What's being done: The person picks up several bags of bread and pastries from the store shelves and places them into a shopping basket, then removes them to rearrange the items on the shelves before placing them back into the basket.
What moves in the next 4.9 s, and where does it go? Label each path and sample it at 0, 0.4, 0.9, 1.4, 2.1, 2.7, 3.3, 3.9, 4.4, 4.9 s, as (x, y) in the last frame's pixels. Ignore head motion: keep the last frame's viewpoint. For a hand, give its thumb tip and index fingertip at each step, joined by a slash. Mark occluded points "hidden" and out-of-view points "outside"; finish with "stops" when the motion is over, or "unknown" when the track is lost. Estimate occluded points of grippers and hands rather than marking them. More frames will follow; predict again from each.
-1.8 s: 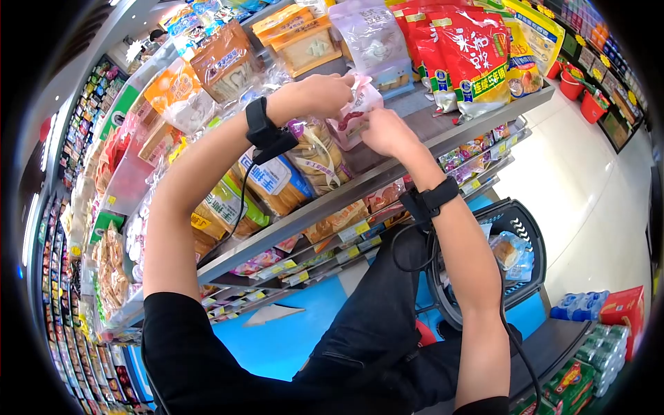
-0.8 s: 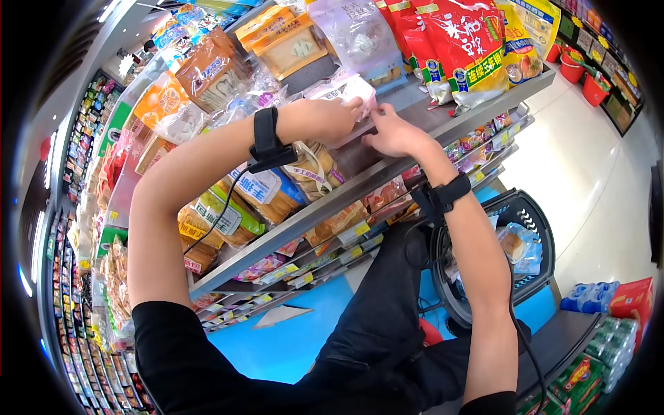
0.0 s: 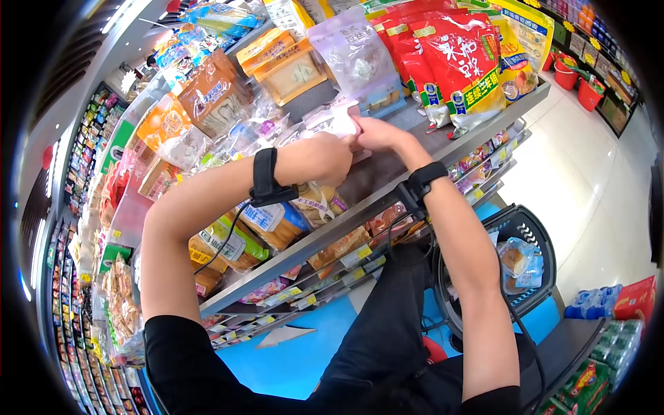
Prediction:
pink pastry pouch: (336, 124) (336, 126) (346, 138) (356, 138) (338, 133) stops
light blue pastry pouch: hidden hidden hidden (498, 258) (498, 258) (492, 243) (485, 239) (480, 243) (482, 235) (479, 254)
light blue pastry pouch: hidden hidden hidden (478, 283) (478, 283) (478, 283) (478, 283) (478, 283) (481, 287) (504, 269)
left hand: (336, 178)/(328, 168) (330, 178)/(325, 167) (351, 147)/(342, 142) (358, 134)/(350, 121) (460, 313)/(455, 304) (466, 273)/(463, 273) (470, 269)/(472, 256) (468, 259)/(463, 259) (468, 255)/(463, 256) (461, 245)/(462, 247)
right hand: (346, 143)/(338, 127) (362, 150)/(365, 131) (402, 161)/(400, 151) (446, 166)/(441, 161) (511, 302)/(506, 302) (481, 258)/(489, 261) (485, 245)/(484, 255) (489, 273)/(488, 279) (464, 288)/(467, 292) (508, 274)/(505, 283)

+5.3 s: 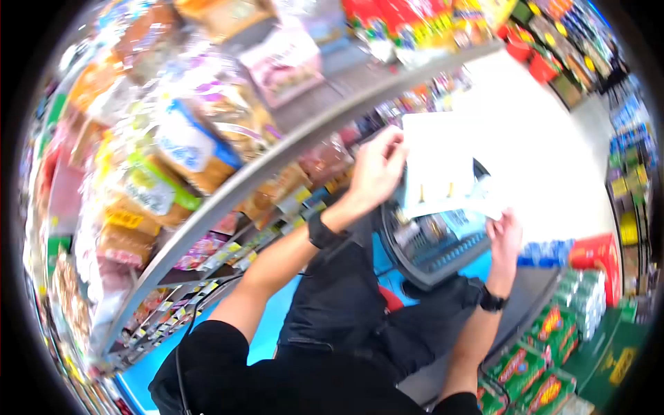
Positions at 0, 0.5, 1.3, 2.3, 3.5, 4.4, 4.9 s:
light blue pastry pouch: (438, 164) (340, 10) (353, 14) (327, 20) stops
light blue pastry pouch: (479, 202) (455, 139) (376, 58) (357, 45) (346, 39) (356, 45) (352, 57)
left hand: (407, 145)/(404, 145) (308, 3)/(304, 3) (336, 19)/(313, 27) (341, 85)/(316, 62) (343, 69)/(324, 37) (347, 87)/(343, 87) (308, 85)/(310, 71)
right hand: (506, 206)/(500, 210) (524, 122)/(522, 150) (441, 30)/(443, 51) (370, 76)/(382, 63) (360, 56)/(381, 30) (366, 75)/(371, 67) (314, 92)/(311, 86)

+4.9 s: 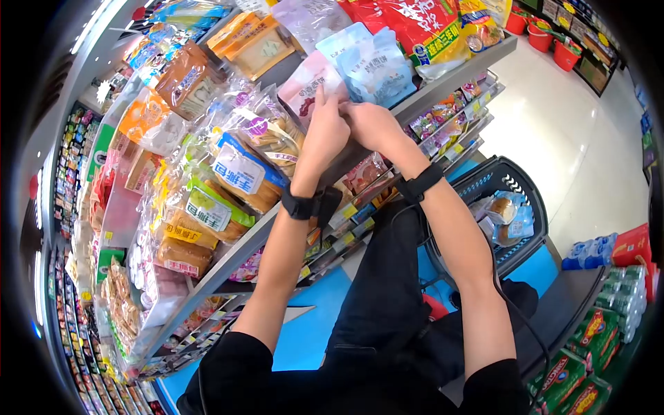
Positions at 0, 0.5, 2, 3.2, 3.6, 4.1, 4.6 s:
pink pastry pouch: (453, 244) (457, 243) (468, 220) (450, 178) (427, 147) (337, 98) (323, 99)
lavender bread bag: (483, 233) (483, 233) (483, 233) (484, 238) (491, 237) (452, 159) (413, 87)
left hand: (340, 112)/(340, 100) (459, 216)/(459, 219) (465, 208)/(461, 206) (439, 165)/(438, 170) (400, 141)/(399, 150) (313, 85)/(274, 71) (330, 129)/(292, 103)
right hand: (346, 118)/(343, 113) (461, 246)/(464, 247) (493, 199)/(489, 206) (504, 225)/(500, 228) (504, 229)/(502, 236) (486, 157)/(483, 174) (443, 71)/(434, 78)

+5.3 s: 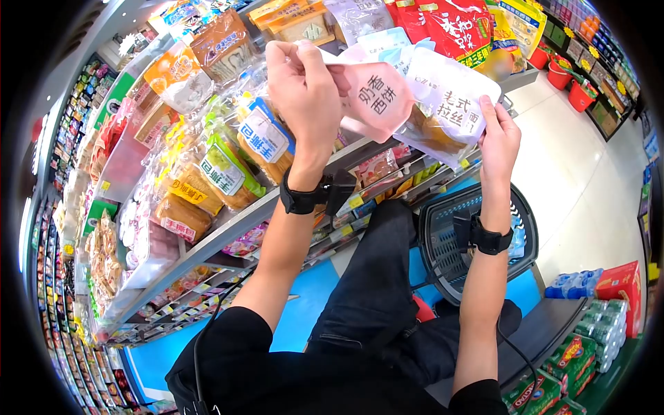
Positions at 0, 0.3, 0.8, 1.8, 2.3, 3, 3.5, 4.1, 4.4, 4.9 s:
light blue pastry pouch: (407, 57) (407, 57) (407, 57) (407, 57) (407, 57) (407, 57) (407, 57) (407, 57) (407, 57) (399, 73)
pink pastry pouch: (368, 99) (362, 83) (364, 85) (362, 100) (359, 92) (359, 100) (359, 100) (359, 100) (369, 91) (365, 97)
lavender bread bag: (446, 107) (438, 100) (452, 103) (457, 105) (459, 98) (305, 2) (318, 28) (310, 33) stops
left hand: (311, 42)/(315, 60) (383, 83)/(368, 68) (383, 115)/(376, 83) (365, 125)/(361, 128) (413, 129)/(389, 95) (302, 30)/(270, 28) (306, 49)/(287, 41) (373, 68)/(365, 56) (376, 111)/(369, 79) (388, 116)/(371, 79)
right hand: (484, 95)/(474, 104) (475, 81)/(473, 90) (492, 93)/(483, 98) (501, 96)/(490, 100) (506, 89)/(493, 85) (335, 2)/outside (347, 43)/(330, 30) (395, 70)/(413, 39) (392, 77)/(401, 42) (393, 89)/(406, 68)

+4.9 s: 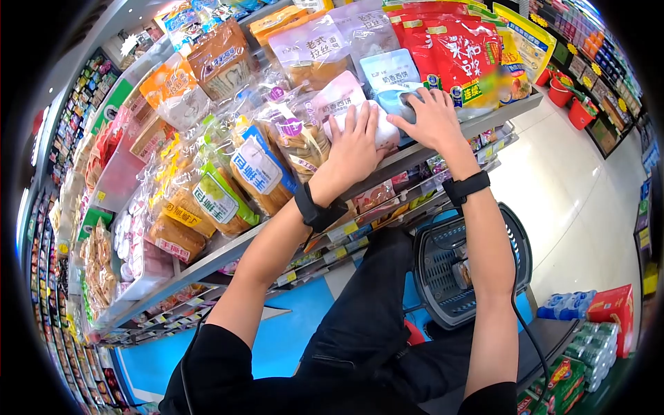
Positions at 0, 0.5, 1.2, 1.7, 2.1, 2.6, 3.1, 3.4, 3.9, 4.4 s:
blue whole-wheat bread bag: hidden hidden (510, 251) (499, 238) (498, 220) (465, 212) (448, 120) (375, 23) (388, 50) (443, 32)
left hand: (387, 148)/(372, 108) (377, 150)/(373, 114) (468, 255)/(463, 254) (467, 257)/(461, 259) (472, 249)/(468, 231) (452, 241)/(446, 202) (423, 166)/(398, 118) (377, 60)/(356, 52) (355, 43)/(349, 33) (344, 4)/(345, 5)
right hand: (394, 119)/(410, 96) (420, 171)/(430, 138) (467, 281)/(462, 287) (487, 253)/(488, 259) (490, 255)/(486, 257) (469, 260)/(467, 262) (460, 166)/(473, 141) (409, 49)/(422, 36) (418, 70)/(426, 72) (492, 49)/(492, 60)

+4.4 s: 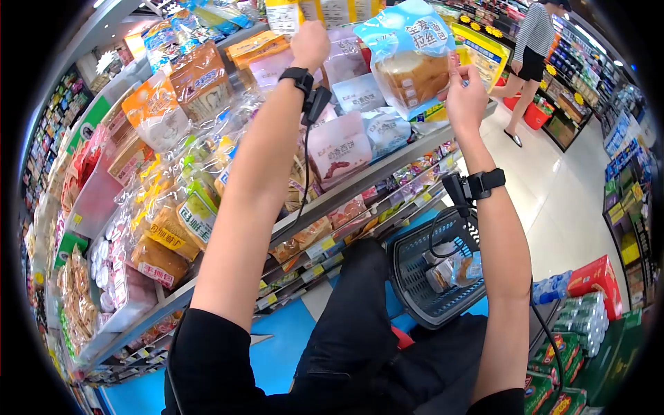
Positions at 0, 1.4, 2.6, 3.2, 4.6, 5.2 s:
blue whole-wheat bread bag: (410, 57) (327, 75) (348, 51) (353, 59) (341, 59) (341, 59)
blue whole-wheat bread bag: (469, 270) hidden hidden hidden (473, 263) (465, 244)
lavender bread bag: (344, 55) (287, 97) (325, 96) stops
left hand: (321, 31)/(321, 32) (274, 65)/(260, 61) (345, 57)/(319, 46) (349, 54)/(351, 48) (428, 262)/(426, 263) (451, 263)/(448, 240)
right hand: (452, 69)/(452, 78) (370, 74)/(369, 83) (352, 74)/(359, 62) (401, 95)/(396, 92) (475, 265)/(473, 271) (489, 231)/(488, 231)

